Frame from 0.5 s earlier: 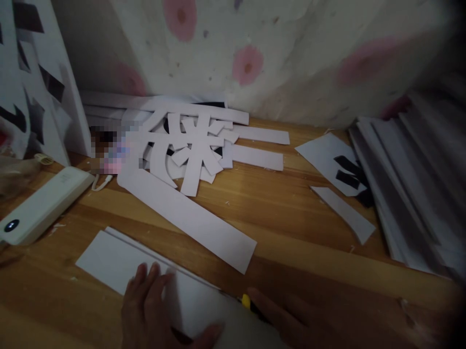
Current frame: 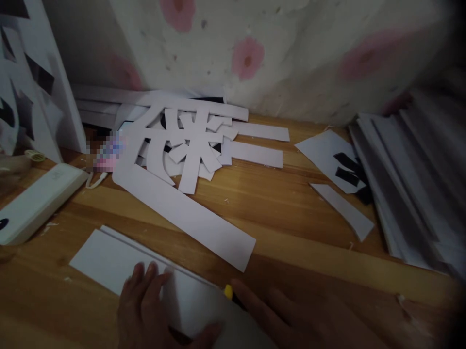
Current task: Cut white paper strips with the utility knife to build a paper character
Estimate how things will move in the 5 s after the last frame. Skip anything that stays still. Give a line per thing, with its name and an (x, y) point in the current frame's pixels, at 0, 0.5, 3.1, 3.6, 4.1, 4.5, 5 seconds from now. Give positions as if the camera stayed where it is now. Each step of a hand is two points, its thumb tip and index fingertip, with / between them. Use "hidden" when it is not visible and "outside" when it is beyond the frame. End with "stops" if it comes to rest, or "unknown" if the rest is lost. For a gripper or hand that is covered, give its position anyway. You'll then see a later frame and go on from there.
yellow and black utility knife: hidden (227, 297) hidden hidden (329, 291) (325, 277) (337, 300)
wide white paper strip: (188, 301) (187, 300) (186, 302) (188, 304) (186, 301) (183, 305) (174, 310)
left hand: (201, 310)/(165, 271) (201, 312)/(163, 271) (199, 312)/(164, 271) (199, 310)/(163, 269) (207, 309)/(163, 268) (204, 310)/(163, 273) (154, 304)/(130, 279)

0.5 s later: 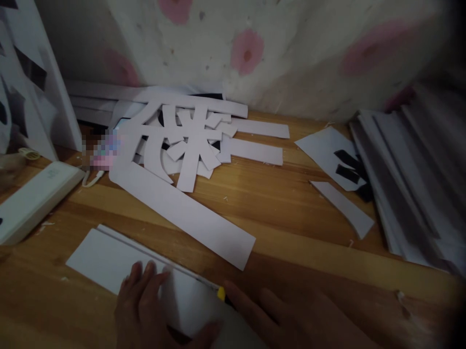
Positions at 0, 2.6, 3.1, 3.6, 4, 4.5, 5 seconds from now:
yellow and black utility knife: (226, 297) hidden hidden (329, 290) (326, 276) (337, 299) (337, 299)
wide white paper strip: (186, 299) (186, 301) (187, 302) (185, 300) (182, 304) (172, 310) (172, 291)
left hand: (200, 311)/(162, 271) (198, 311)/(163, 270) (199, 308)/(161, 269) (207, 307)/(162, 267) (203, 309)/(162, 272) (152, 304)/(127, 279) (117, 261)/(102, 233)

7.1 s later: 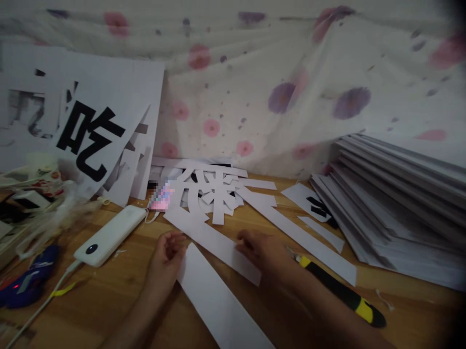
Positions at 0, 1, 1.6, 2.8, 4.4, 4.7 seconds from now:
yellow and black utility knife: (336, 287) (245, 263) (191, 276) stops
wide white paper strip: (221, 310) (237, 328) (221, 334) (210, 326) (235, 345) (237, 342)
left hand: (189, 243)/(179, 234) (216, 333)/(209, 284) (188, 317)/(187, 290) (185, 316)/(188, 290) (190, 318)/(184, 285) (190, 317)/(183, 286)
right hand: (239, 245)/(239, 244) (248, 268)/(239, 256) (206, 287)/(191, 275) (212, 300)/(188, 270) (215, 287)/(196, 275) (214, 289)/(197, 274)

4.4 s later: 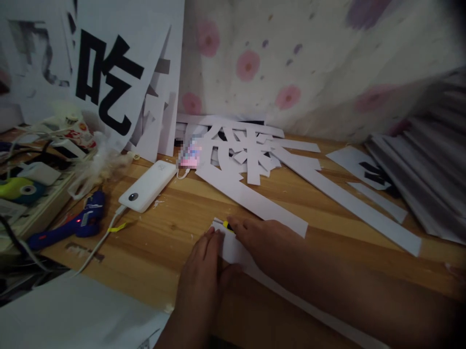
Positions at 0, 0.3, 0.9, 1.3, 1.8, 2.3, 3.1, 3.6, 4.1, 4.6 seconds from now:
yellow and black utility knife: (230, 226) (233, 228) (240, 231) (243, 233) (253, 237) (260, 241) (277, 251) (286, 256) (294, 259) (304, 265)
wide white paper strip: (280, 288) (282, 285) (287, 286) (288, 287) (289, 285) (289, 286) (290, 283) (289, 280) stops
right hand: (255, 239)/(233, 227) (255, 241)/(236, 227) (269, 243)/(249, 237) (276, 246)/(255, 239) (292, 250)/(263, 247) (297, 254)/(264, 240) (320, 269)/(276, 250) (328, 272)/(282, 249) (341, 284)/(291, 259) (356, 286)/(302, 261)

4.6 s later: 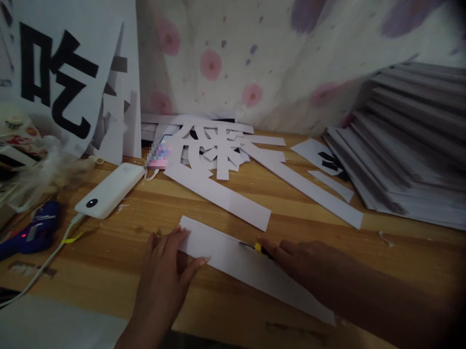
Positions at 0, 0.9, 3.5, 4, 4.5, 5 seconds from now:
yellow and black utility knife: (264, 250) (278, 257) (329, 281) (349, 291) (364, 256) (339, 246)
wide white paper strip: (249, 266) (248, 264) (246, 264) (244, 262) (250, 265) (254, 252)
left hand: (202, 255)/(189, 234) (205, 256)/(188, 234) (205, 255)/(186, 232) (203, 253)/(185, 231) (203, 249)/(192, 216) (203, 239)/(203, 214)
right hand: (305, 263)/(262, 247) (330, 274)/(275, 249) (387, 295)/(326, 270) (416, 312)/(342, 280) (377, 264)/(355, 235) (284, 239)/(277, 233)

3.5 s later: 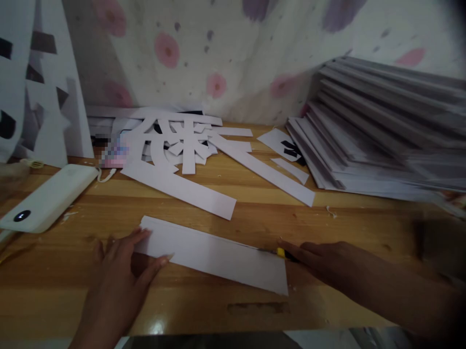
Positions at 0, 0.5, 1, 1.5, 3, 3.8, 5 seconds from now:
yellow and black utility knife: (289, 256) (305, 261) (315, 230) (296, 223) stops
wide white paper strip: (213, 255) (211, 254) (215, 256) (216, 243) (170, 222) (172, 224) (173, 229)
left hand: (167, 254)/(149, 234) (166, 253)/(148, 233) (166, 249)/(154, 217) (167, 238)/(164, 212) (161, 171)/(161, 175) (159, 170)/(169, 178) (162, 169)/(170, 179)
right hand: (326, 260)/(281, 248) (346, 268)/(295, 254) (319, 236)/(304, 214) (243, 226)/(239, 222) (168, 177)/(178, 194) (166, 177)/(174, 193) (161, 179)/(178, 195)

